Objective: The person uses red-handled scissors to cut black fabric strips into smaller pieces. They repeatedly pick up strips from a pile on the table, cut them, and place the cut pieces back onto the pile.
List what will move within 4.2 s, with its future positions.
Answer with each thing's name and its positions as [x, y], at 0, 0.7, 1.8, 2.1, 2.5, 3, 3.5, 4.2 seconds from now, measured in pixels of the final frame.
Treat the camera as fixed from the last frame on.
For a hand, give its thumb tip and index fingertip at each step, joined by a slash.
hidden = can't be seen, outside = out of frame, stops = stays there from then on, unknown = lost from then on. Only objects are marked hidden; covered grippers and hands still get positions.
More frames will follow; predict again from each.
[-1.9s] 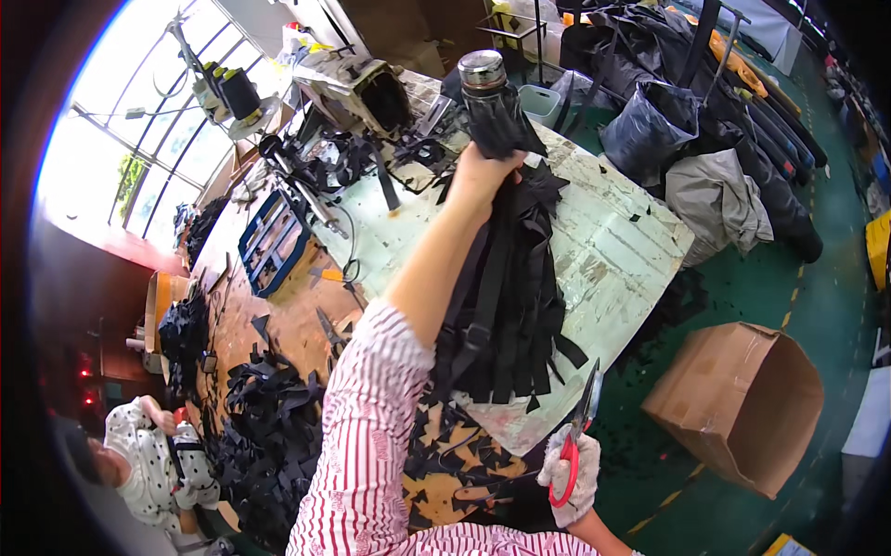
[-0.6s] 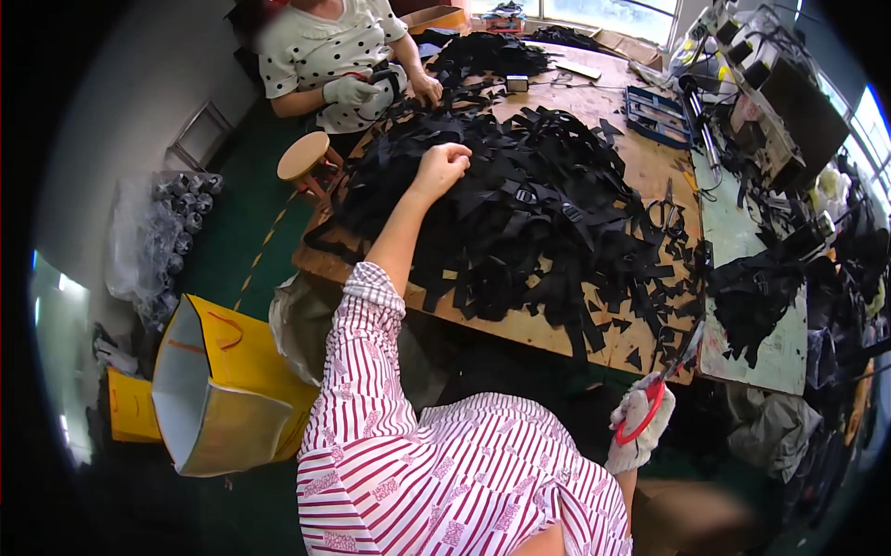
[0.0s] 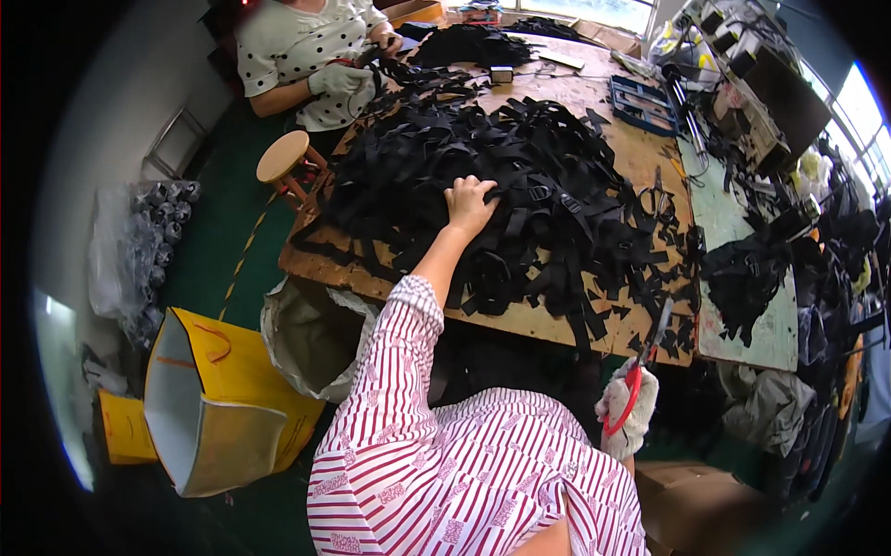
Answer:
red-handled scissors: [639, 367] [628, 364] [615, 360] [599, 343] [568, 329] [568, 327] [577, 331] [610, 321]
bunch of black straps with triangular tabs: [490, 206] [496, 239] [444, 162] [470, 194] [525, 271] [550, 289] [556, 296] [526, 287]
left hand: [497, 197]/[492, 183] [499, 249]/[507, 220] [431, 154]/[447, 161] [448, 178]/[452, 181] [518, 262]/[521, 262] [542, 291]/[545, 295] [552, 304]/[550, 308] [515, 290]/[515, 285]
right hand: [611, 383]/[627, 370] [607, 384]/[620, 373] [588, 378]/[609, 364] [571, 370]/[596, 350] [547, 376]/[579, 333] [548, 368]/[577, 332] [555, 365]/[578, 338] [591, 346]/[589, 337]

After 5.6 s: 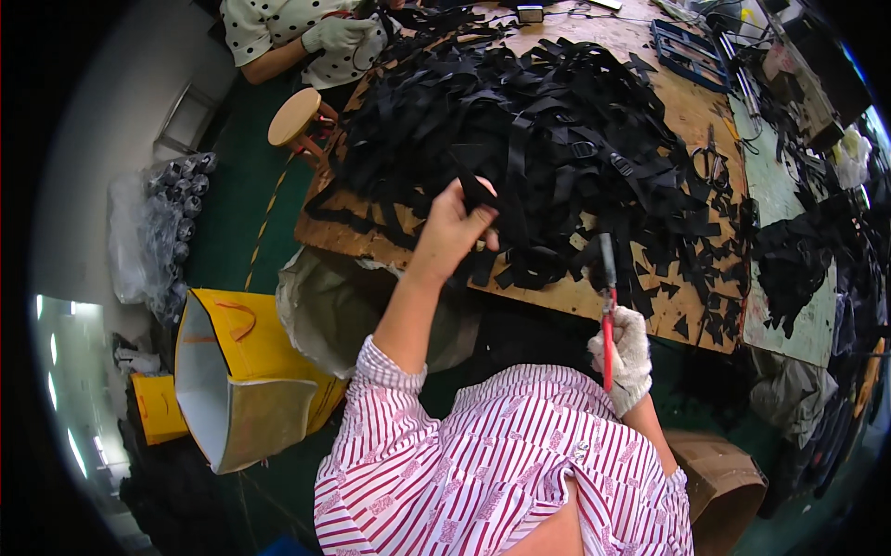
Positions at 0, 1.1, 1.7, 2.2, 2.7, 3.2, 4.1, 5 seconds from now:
red-handled scissors: [610, 303] [588, 305] [594, 304] [593, 309] [633, 304] [630, 306] [618, 309] [620, 309]
bunch of black straps with triangular tabs: [482, 197] [550, 255] [564, 271] [562, 275] [275, 183] [500, 233] [425, 184] [320, 194]
left hand: [497, 204]/[490, 191] [557, 267]/[551, 262] [560, 290]/[563, 276] [559, 304]/[558, 274] [264, 151]/[278, 142] [488, 225]/[501, 208] [442, 173]/[442, 178] [345, 166]/[365, 167]
right hand: [588, 344]/[610, 317] [571, 349]/[598, 311] [575, 345]/[596, 317] [582, 350]/[601, 319] [612, 335]/[621, 319] [612, 339]/[622, 321] [606, 341]/[614, 323] [604, 343]/[615, 326]

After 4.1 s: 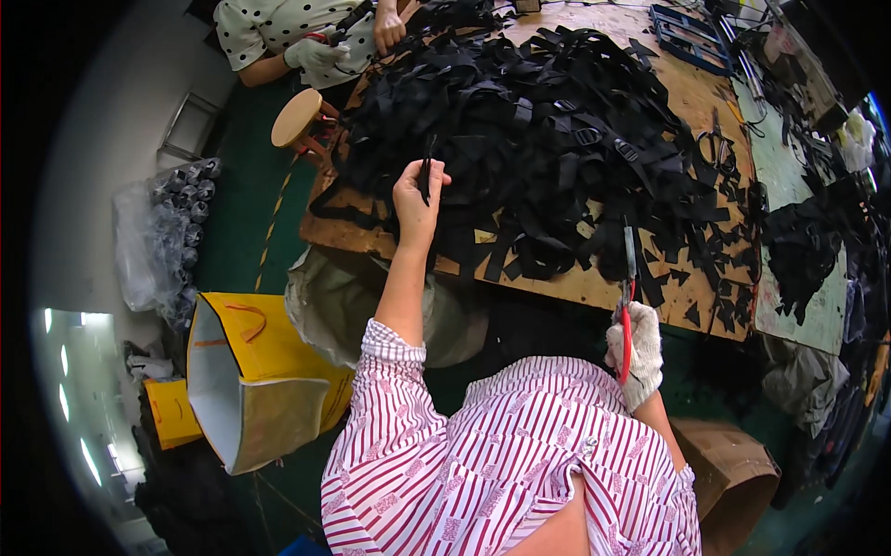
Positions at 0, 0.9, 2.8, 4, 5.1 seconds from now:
red-handled scissors: [628, 297] [629, 298] [627, 300] [635, 299] [567, 309]
bunch of black straps with triangular tabs: [427, 178] [320, 192] [558, 292] [407, 259] [474, 271]
left hand: [444, 166]/[444, 171] [344, 163]/[365, 163] [579, 282]/[577, 278] [396, 254]/[402, 230] [494, 262]/[498, 274]
right hand: [616, 331]/[624, 313] [614, 333]/[625, 315] [610, 331]/[623, 308] [618, 326]/[623, 310] [563, 354]/[586, 307]

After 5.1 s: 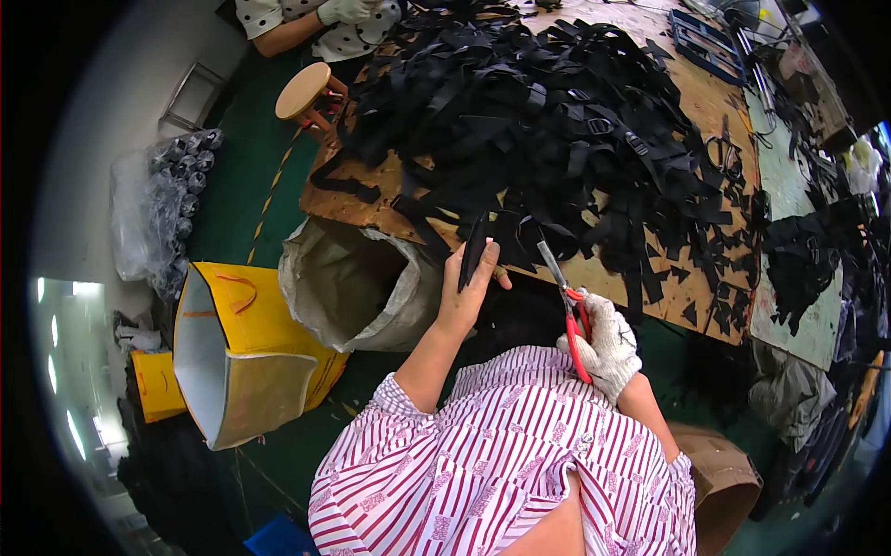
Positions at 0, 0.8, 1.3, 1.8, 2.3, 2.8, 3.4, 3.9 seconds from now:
red-handled scissors: [567, 297] [571, 297] [576, 297] [618, 290] [621, 290] [620, 293] [599, 290] [600, 293]
bunch of black straps with triangular tabs: [476, 250] [515, 260] [524, 276] [518, 276] [322, 235] [444, 199] [433, 213] [456, 258]
left hand: [498, 243]/[499, 256] [539, 260]/[535, 263] [547, 272]/[544, 271] [538, 279]/[539, 272] [343, 201]/[364, 210] [429, 203]/[429, 182] [452, 213]/[461, 196] [473, 249]/[472, 237]
right hand: [559, 342]/[586, 297] [562, 341]/[588, 299] [563, 342]/[587, 301] [603, 321]/[605, 309] [605, 320]/[614, 306] [604, 324]/[615, 310] [585, 326]/[601, 308] [585, 330]/[601, 311]

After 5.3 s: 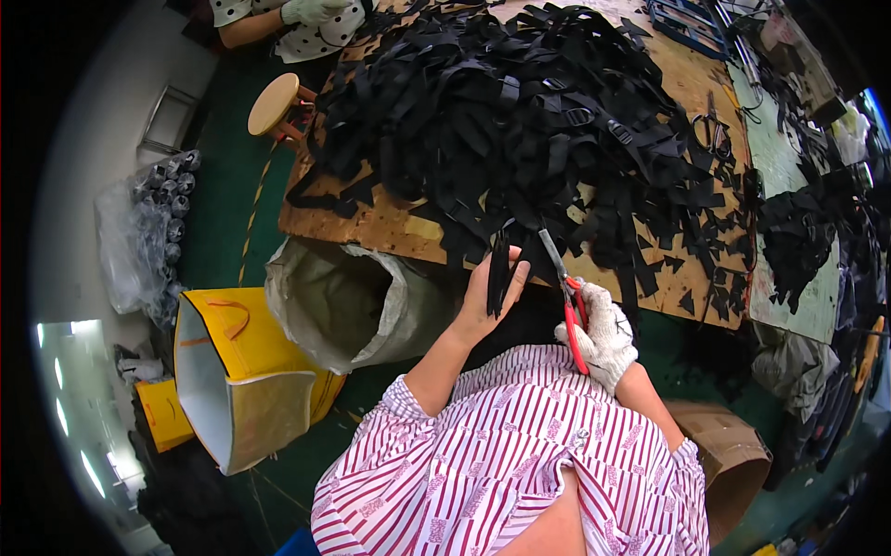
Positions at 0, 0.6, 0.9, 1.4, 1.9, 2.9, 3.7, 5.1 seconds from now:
red-handled scissors: [568, 288] [568, 288] [572, 290] [600, 281] [602, 287] [569, 293] stops
bunch of black straps with triangular tabs: [498, 270] [506, 274] [513, 285] [375, 270] [373, 174] [468, 247] [499, 257] [503, 272]
left hand: [528, 264]/[523, 257] [530, 270]/[526, 267] [536, 289]/[534, 280] [409, 265]/[400, 236] [382, 168]/[381, 173] [500, 237]/[496, 239] [531, 253]/[527, 262] [532, 265]/[523, 273]
right hand: [558, 333]/[583, 288] [557, 336]/[579, 299] [564, 328]/[581, 298] [586, 317]/[600, 299] [587, 320]/[602, 302] [561, 340]/[583, 297] [557, 339]/[578, 299] [562, 335]/[577, 309]

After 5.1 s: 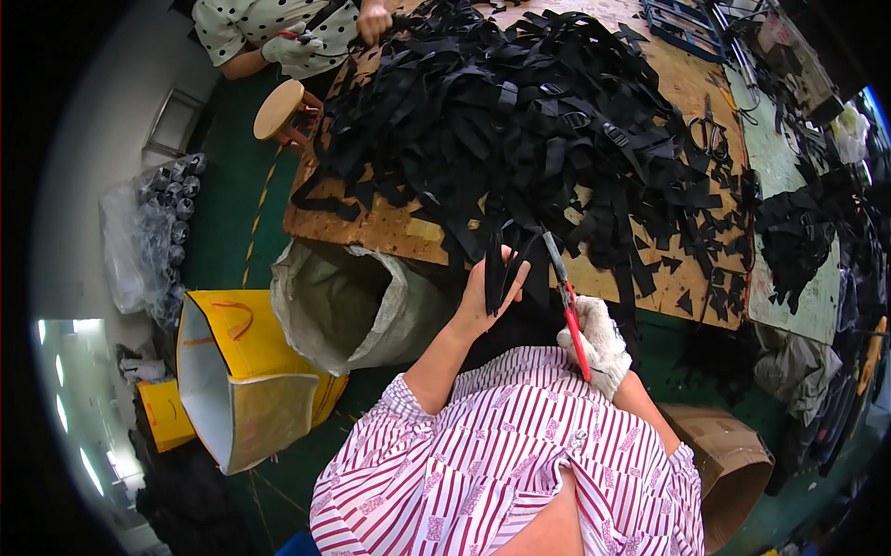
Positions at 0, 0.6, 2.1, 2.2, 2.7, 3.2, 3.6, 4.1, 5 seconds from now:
red-handled scissors: [567, 292] [607, 283] [592, 286] [584, 284] [562, 280] [563, 272] [568, 273] [573, 274] [611, 280]
bunch of black straps with triangular tabs: [501, 272] [432, 263] [459, 230] [456, 226] [463, 222] [497, 236] [504, 238] [516, 257] [299, 229]
left hand: [529, 265]/[521, 273] [445, 252]/[439, 227] [465, 211]/[458, 199] [482, 216]/[475, 207] [498, 222]/[498, 222] [529, 242]/[526, 242] [539, 243]/[533, 246] [532, 264]/[530, 258] [313, 201]/[301, 181]
right hand: [560, 335]/[575, 310] [597, 317]/[594, 310] [578, 324]/[591, 303] [570, 325]/[586, 301] [554, 324]/[578, 283] [553, 315]/[579, 271] [553, 317]/[579, 279] [559, 314]/[578, 284] [598, 301]/[601, 295]

